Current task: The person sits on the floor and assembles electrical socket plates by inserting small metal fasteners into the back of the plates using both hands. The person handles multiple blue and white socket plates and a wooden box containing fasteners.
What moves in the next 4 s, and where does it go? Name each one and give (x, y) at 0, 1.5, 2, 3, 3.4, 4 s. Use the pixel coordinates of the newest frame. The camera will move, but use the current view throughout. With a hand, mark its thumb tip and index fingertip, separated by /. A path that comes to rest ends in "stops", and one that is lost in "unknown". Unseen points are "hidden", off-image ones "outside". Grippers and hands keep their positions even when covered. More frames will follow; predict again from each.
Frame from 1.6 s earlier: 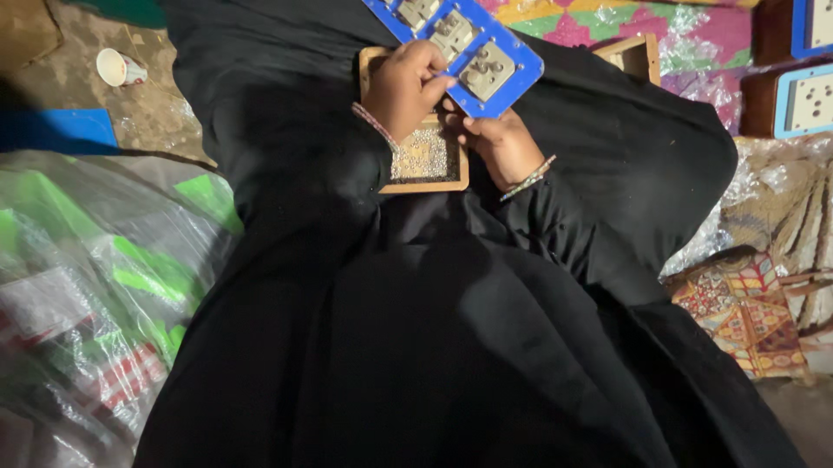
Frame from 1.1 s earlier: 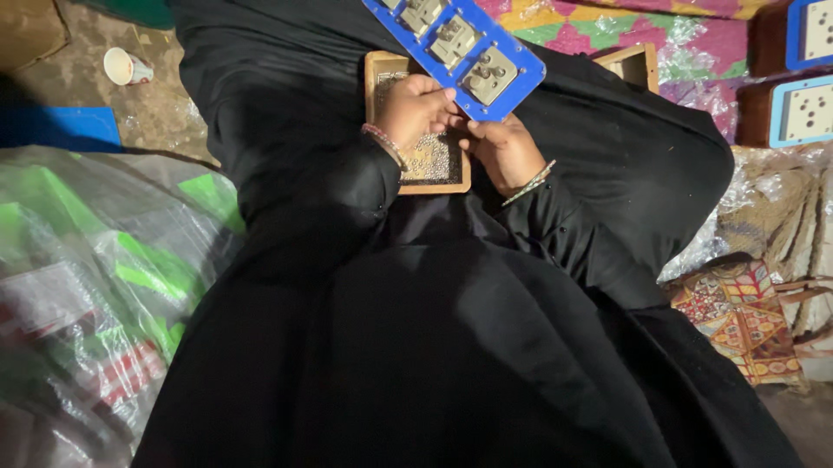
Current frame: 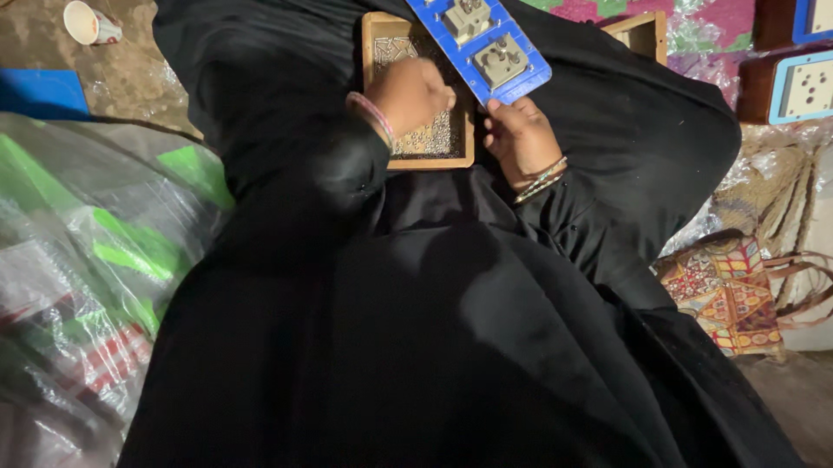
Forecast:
blue socket plate with white switches: (471, 26) (463, 3) stops
left hand: (453, 95)/(437, 99) (476, 90)/(475, 86) (481, 98)/(480, 86) (487, 93)/(479, 92) (480, 94)/(484, 87) (483, 94)/(473, 86)
right hand: (495, 102)/(495, 102) (483, 106)/(486, 91) stops

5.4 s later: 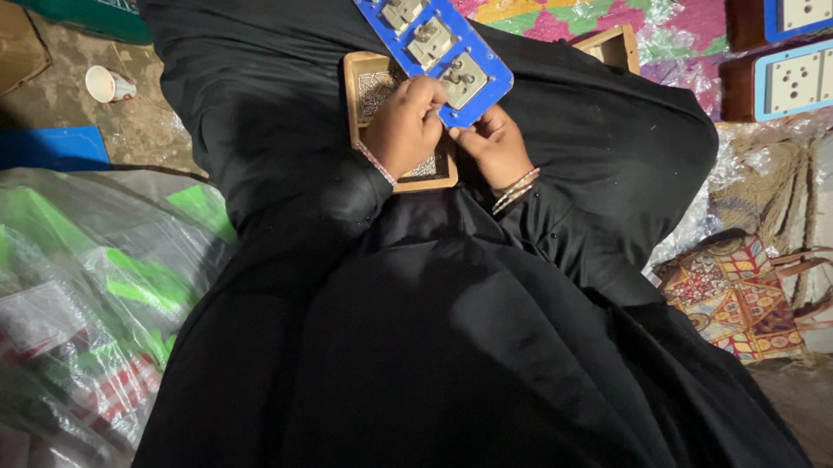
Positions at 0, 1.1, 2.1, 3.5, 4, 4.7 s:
left hand: (439, 107)/(442, 92) (447, 117)/(433, 99) (411, 81)/(414, 72) (460, 89)/(467, 78) (436, 106)/(437, 108) (433, 109)/(431, 108)
right hand: (456, 130)/(457, 109) (455, 131)/(455, 106) (453, 137)/(450, 111) (454, 141)/(451, 111) (456, 134)/(456, 109) (491, 98)/(474, 89)

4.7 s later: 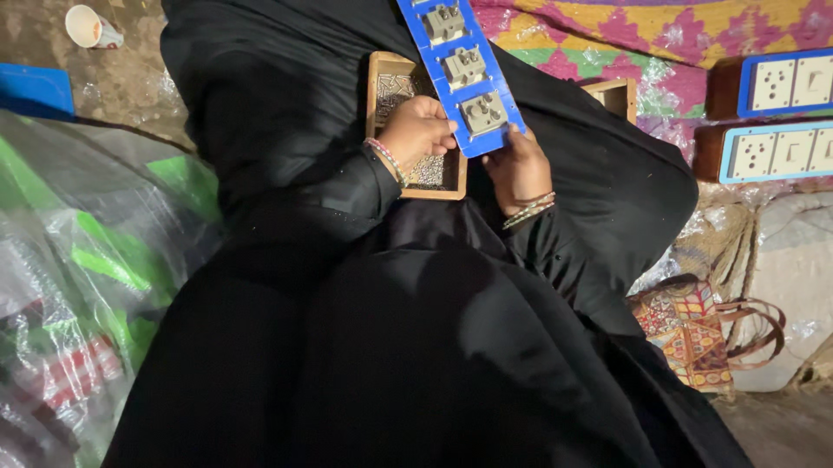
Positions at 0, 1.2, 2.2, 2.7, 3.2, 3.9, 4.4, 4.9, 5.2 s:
blue socket plate with white switches: (458, 55) (418, 42) (463, 64) (455, 57) (466, 33) (564, 39) outside outside outside
two-compartment wooden tray of fasteners: (416, 127) (416, 127) (416, 127) (416, 127) (416, 127) (416, 127) (471, 49) (470, 60) (465, 71)
long wooden socket housing box: (610, 97) (610, 97) (703, 92) (743, 89) outside outside outside outside outside
left hand: (455, 122)/(453, 121) (456, 106)/(444, 95) (460, 160)/(470, 124) (457, 151)/(470, 113) (465, 135)/(474, 96) (520, 132)/(537, 94) (479, 100)/(487, 59) (480, 92)/(488, 54) (474, 85)/(482, 54)
right hand: (517, 124)/(500, 112) (482, 160)/(483, 131) (668, 219)/(668, 217) (770, 155)/(766, 153) outside (548, 72)/outside outside outside outside

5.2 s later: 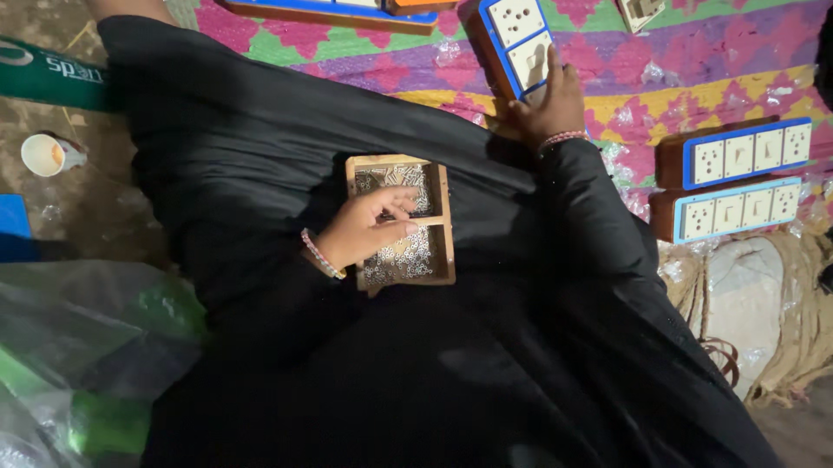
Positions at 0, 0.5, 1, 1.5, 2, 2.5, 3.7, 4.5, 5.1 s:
blue socket plate with white switches: (527, 58) (546, 85) (600, 429) (826, 344) hidden hidden hidden (474, 1) (474, 1)
two-compartment wooden tray of fasteners: (401, 221) (397, 224) (400, 245) (400, 245) (400, 245) (400, 245) (402, 244) (395, 243) (397, 235)
long wooden socket housing box: (495, 62) (517, 90) (489, 190) (431, 86) hidden hidden hidden (363, 7) (363, 7)
left hand: (412, 229)/(417, 193) (404, 229)/(406, 189) (433, 263)/(481, 220) (395, 135)/(354, 54) unknown
right hand: (512, 107)/(559, 46) (521, 110)/(568, 48) (504, 259)/(487, 220) (480, 250)/(504, 198) (464, 243)/(465, 201) (458, 234)/(458, 202) (491, 132)/(496, 105) (496, 115)/(512, 98) (494, 118)/(516, 100)

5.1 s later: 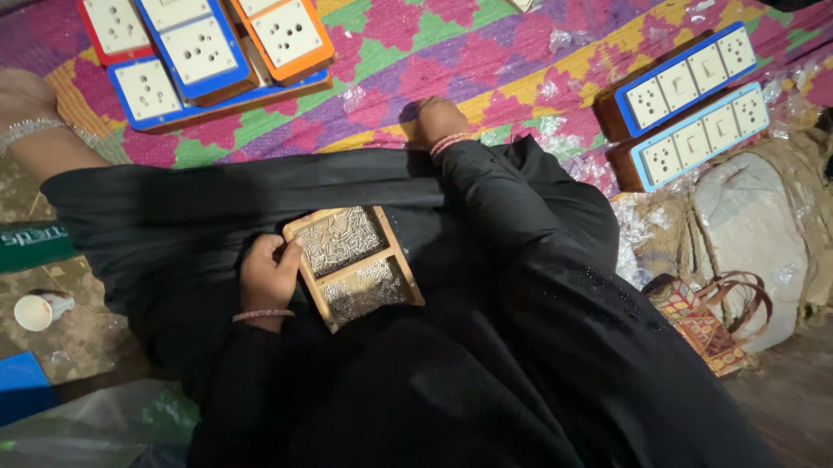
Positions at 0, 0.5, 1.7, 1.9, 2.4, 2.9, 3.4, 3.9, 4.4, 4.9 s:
two-compartment wooden tray of fasteners: (354, 266) (352, 259) (340, 276) (306, 280) (264, 320) (264, 330) (266, 328) (275, 326) (279, 329) (257, 324)
left hand: (302, 239)/(292, 243) (302, 230)/(285, 236) (296, 273)/(283, 259) (258, 283)/(231, 269) (221, 316)/(191, 306) (221, 328)/(199, 322) (225, 333)/(191, 316) (236, 331)/(199, 314) (240, 332)/(200, 316) (217, 332)/(175, 321)
right hand: (417, 132)/(432, 109) (407, 136)/(404, 136) (443, 363)/(435, 341) (441, 374)/(434, 352) (422, 279)/(411, 266) (423, 249)/(423, 243) (409, 255)/(408, 247) (350, 316)/(348, 315) (299, 356)/(288, 353) (381, 250)/(376, 238)

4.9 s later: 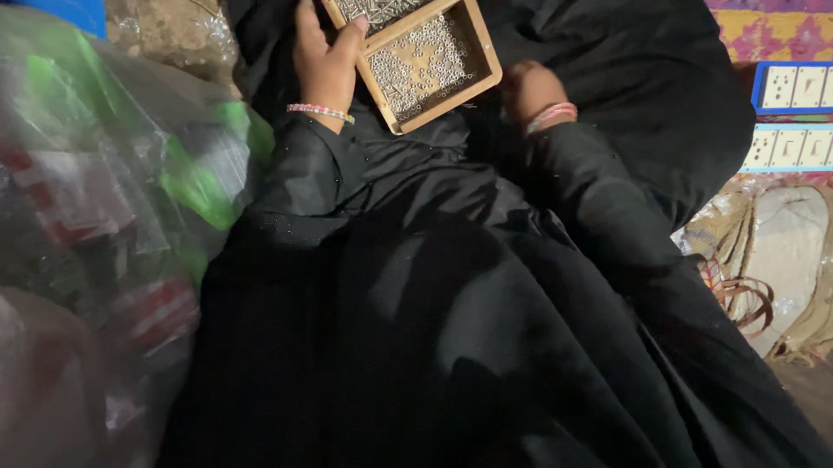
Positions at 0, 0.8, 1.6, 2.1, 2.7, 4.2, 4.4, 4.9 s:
right hand: (502, 76)/(500, 65) (475, 76)/(478, 65) (469, 82)/(469, 75) (476, 82)/(483, 75) (527, 4)/(528, 11) (473, 103)/(476, 97) (485, 82)/(483, 78) (491, 86)/(493, 85)

